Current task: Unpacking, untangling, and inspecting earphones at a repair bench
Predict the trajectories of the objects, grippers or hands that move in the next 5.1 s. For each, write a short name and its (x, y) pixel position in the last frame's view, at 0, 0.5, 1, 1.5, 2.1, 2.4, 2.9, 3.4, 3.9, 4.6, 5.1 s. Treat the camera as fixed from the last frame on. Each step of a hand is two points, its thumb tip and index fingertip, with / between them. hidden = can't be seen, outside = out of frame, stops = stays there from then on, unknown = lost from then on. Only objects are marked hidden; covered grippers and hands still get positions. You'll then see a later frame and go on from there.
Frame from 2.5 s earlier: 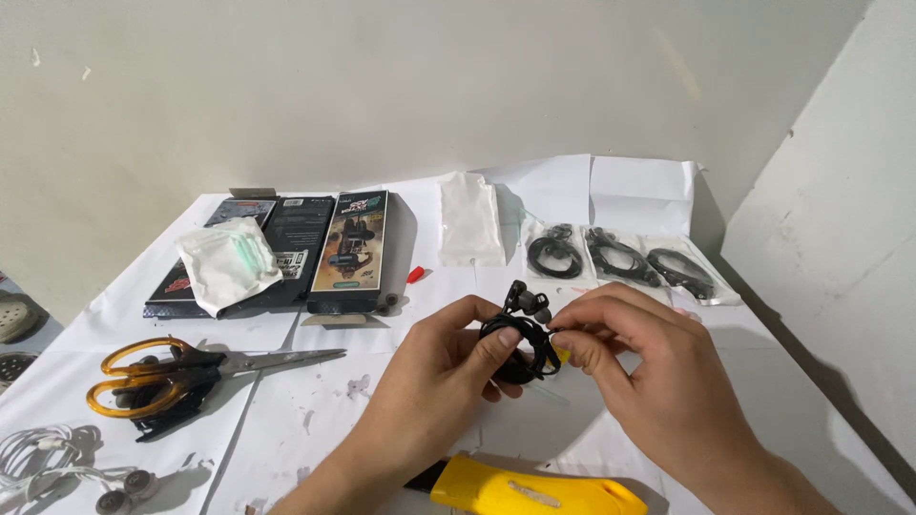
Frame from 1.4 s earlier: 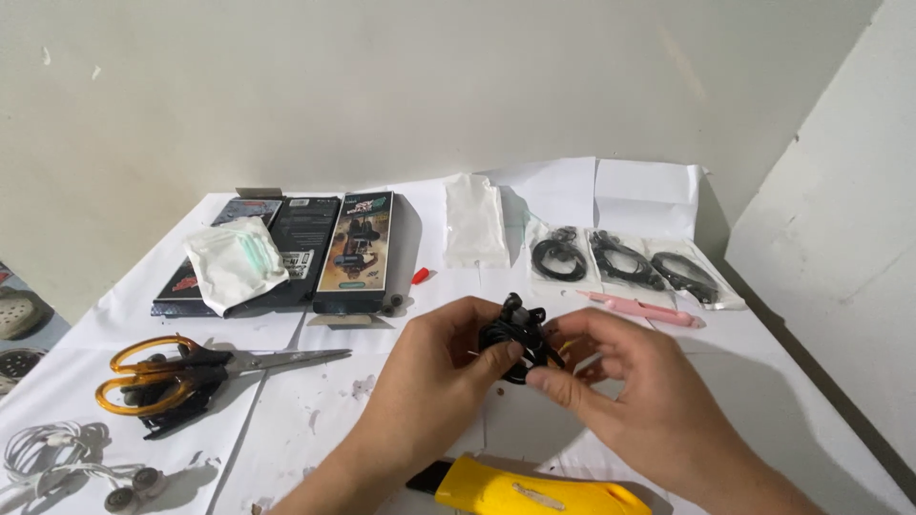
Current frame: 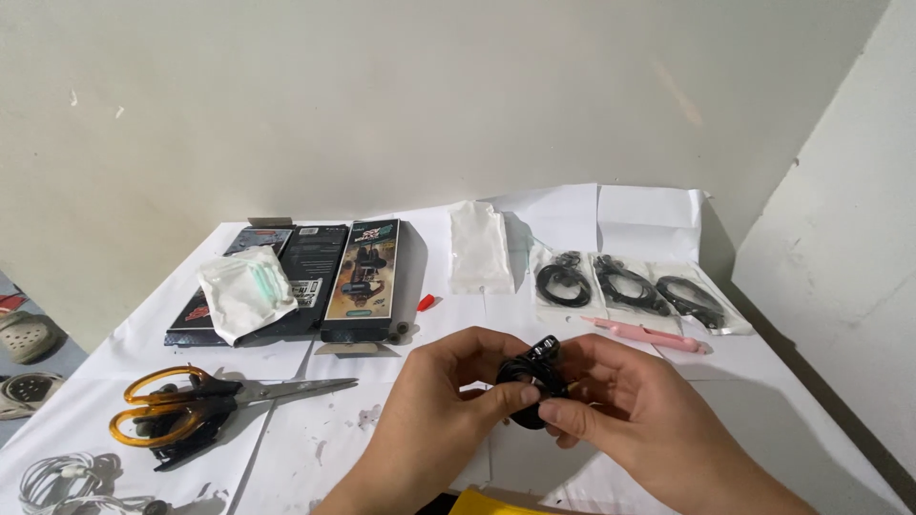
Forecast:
coiled black earphones: (531, 385) (625, 306) (624, 301) (615, 302) (617, 317) (606, 331) (622, 333) (609, 354) (648, 319) (660, 315) (710, 308)
white plastic zip pouch: (479, 248) (479, 248) (479, 248) (491, 250) (516, 263) (509, 334) (513, 355) (509, 365) (522, 342) (507, 330) (491, 324)
left hand: (537, 391)/(530, 362) (467, 318)/(473, 316) (466, 255)/(455, 241) (464, 236)/(444, 215) (490, 261)/(491, 241) (471, 323)/(496, 295) (457, 341)/(489, 328) (459, 339)/(483, 313) (454, 346)/(457, 314) (429, 333)/(449, 309) (436, 339)/(455, 319)
right hand: (542, 408)/(535, 374) (634, 317)/(620, 312) (630, 314)/(623, 298) (619, 315)/(616, 303) (621, 320)/(620, 311) (604, 345)/(599, 302) (600, 348)/(602, 325) (572, 390)/(601, 343) (606, 338)/(646, 324) (616, 323)/(649, 309) (654, 307)/(700, 302)

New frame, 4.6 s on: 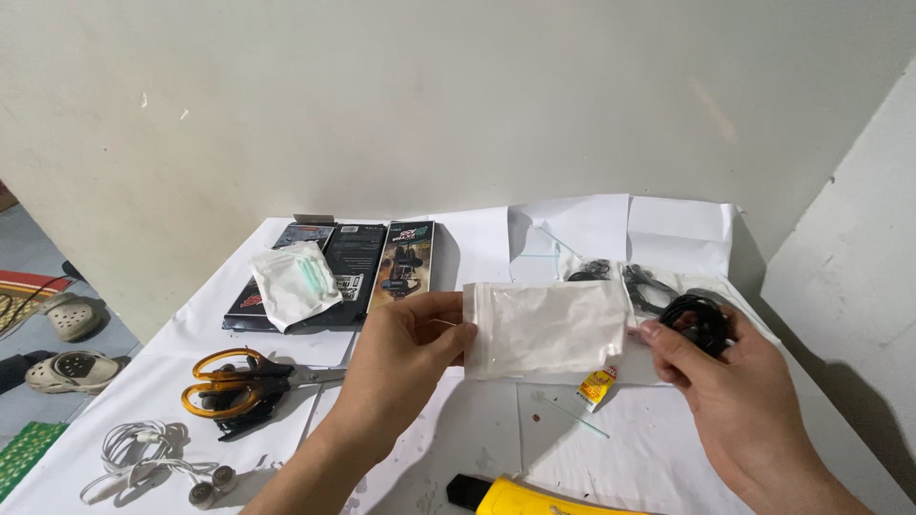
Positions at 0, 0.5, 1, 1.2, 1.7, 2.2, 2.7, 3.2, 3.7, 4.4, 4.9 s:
coiled black earphones: (693, 325) (743, 320) (638, 371) (634, 379) (649, 377) (704, 355) (634, 385) (633, 396) (637, 396) (645, 390) (654, 394)
white plastic zip pouch: (545, 330) (531, 324) (579, 354) (569, 337) (584, 348) (567, 330) (539, 333) (520, 329) (515, 327) (492, 351) (492, 368)
left hand: (469, 330)/(487, 309) (476, 336)/(493, 318) (530, 373)/(545, 358) (558, 388)/(570, 370) (563, 384)/(576, 367) (547, 368)/(545, 352) (567, 383)/(566, 367) (578, 393)/(573, 373) (569, 396)/(576, 377) (567, 422)/(577, 393) (580, 438)/(589, 404)
right hand: (648, 331)/(682, 318) (687, 316)/(734, 314) (589, 379)/(627, 370) (575, 397)/(620, 377) (589, 384)/(632, 375) (642, 335)/(693, 356) (573, 402)/(617, 386) (568, 413)/(615, 397) (587, 415)/(621, 397) (591, 400)/(630, 376) (601, 417)/(635, 377)

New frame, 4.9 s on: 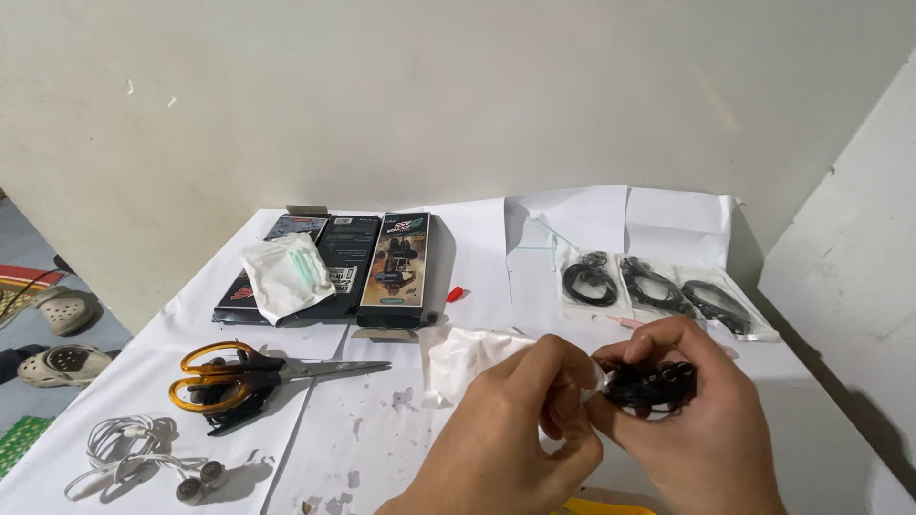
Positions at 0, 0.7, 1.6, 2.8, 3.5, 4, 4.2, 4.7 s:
coiled black earphones: (650, 386) (646, 369) (641, 375) (604, 389) (595, 379) (589, 382) (591, 383) (581, 369)
white plastic zip pouch: (487, 360) (513, 382) (514, 386) (492, 362) stops
left hand: (575, 430)/(585, 396) (583, 471)/(611, 342) (581, 468)/(610, 352) (545, 405)/(589, 339) (555, 436)/(578, 332) (551, 435)/(580, 339) (550, 434)/(588, 341) (562, 425)/(570, 325)
right hand: (596, 409)/(631, 368) (591, 394)/(611, 352) (599, 410)/(606, 368) (593, 375)/(560, 368) (596, 367)/(573, 348) (591, 380)/(582, 357) (591, 378)/(581, 360) (602, 369)/(589, 346)

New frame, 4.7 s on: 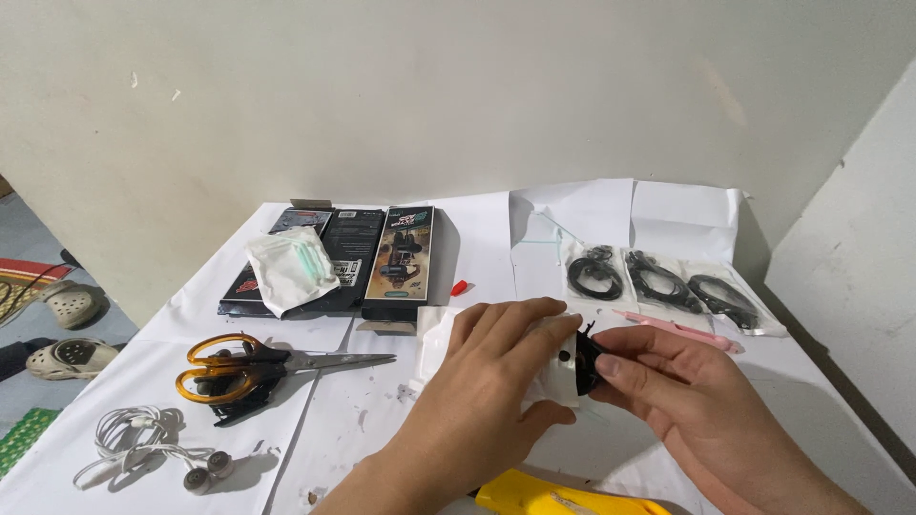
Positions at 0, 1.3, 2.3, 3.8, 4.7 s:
white plastic zip pouch: (498, 356) (506, 355) (528, 378) (550, 356) (606, 356)
left hand: (568, 420)/(577, 319) (568, 425)/(591, 334) (602, 453)/(615, 347) (665, 487)/(688, 413) (454, 310)/(458, 312)
right hand: (608, 364)/(595, 341) (593, 378)/(592, 363) (583, 399)/(575, 355) (604, 394)/(603, 367) (636, 385)/(643, 344)

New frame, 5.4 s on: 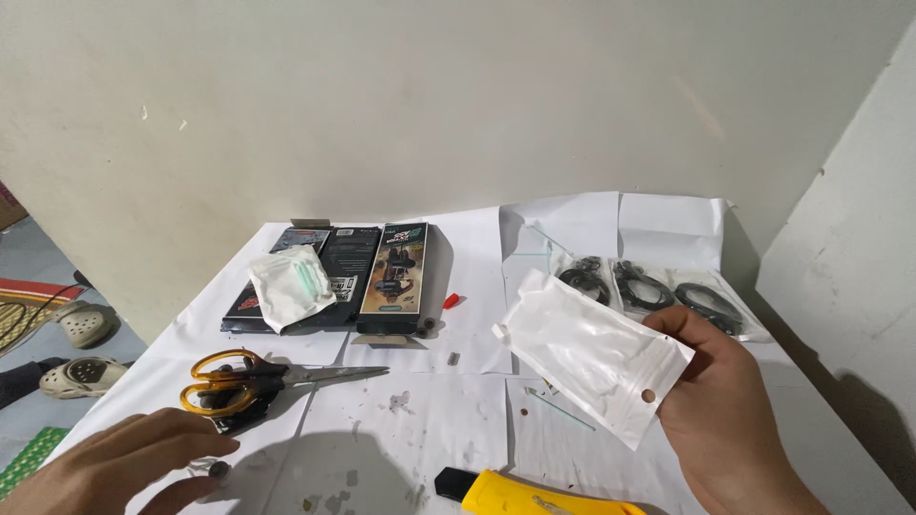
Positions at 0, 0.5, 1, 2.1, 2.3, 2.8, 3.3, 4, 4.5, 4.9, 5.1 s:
white plastic zip pouch: (595, 358) (594, 359) (592, 358) (586, 363) (588, 363) (588, 363) (584, 367) (583, 367) stops
left hand: (210, 489)/(240, 450) (380, 387)/(396, 383) (398, 334)/(420, 349) (429, 306)/(455, 314) (406, 310)/(446, 312) (400, 307)/(438, 300) (379, 336)/(443, 321) (398, 329)/(454, 310) (417, 318)/(452, 301) (430, 330)/(469, 323) (424, 332)/(465, 323)
right hand: (626, 383)/(635, 344) (635, 390)/(632, 349) (639, 396)/(637, 346) (617, 387)/(623, 351) (615, 386)/(624, 350) (612, 384)/(622, 348) (610, 384)/(619, 353) (608, 382)/(621, 350) (616, 396)/(615, 353) (604, 391)/(617, 353) (606, 392)/(615, 356)

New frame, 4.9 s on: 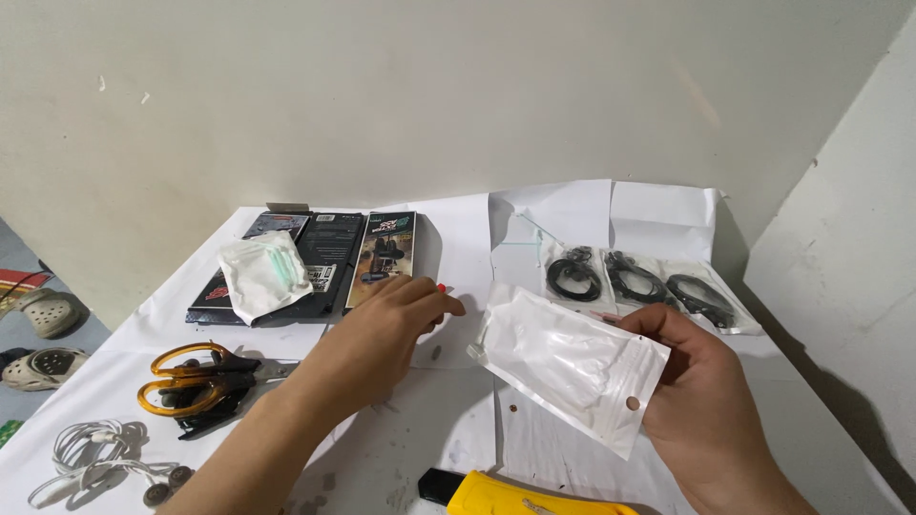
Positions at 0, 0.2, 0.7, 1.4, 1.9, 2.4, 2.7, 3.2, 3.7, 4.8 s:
white plastic zip pouch: (572, 368) (570, 368) (567, 370) (571, 370) (575, 369) (573, 366) (575, 365) (568, 354) (578, 362) (546, 386)
left hand: (414, 322)/(455, 315) (408, 324)/(451, 315) (388, 316)/(435, 311) (466, 339)/(521, 326) (485, 347)/(519, 343) (469, 329)/(497, 326) (444, 313)/(467, 311) (599, 440)/(652, 413) (575, 393)/(619, 397) (494, 356)/(543, 371)
right hand: (596, 387)/(610, 347) (597, 387)/(607, 350) (591, 388)/(603, 347) (596, 389)/(605, 349) (595, 385)/(602, 343) (607, 387)/(609, 343) (595, 376)/(609, 341) (590, 394)/(611, 352) (606, 392)/(616, 344) (535, 508)/(552, 310)

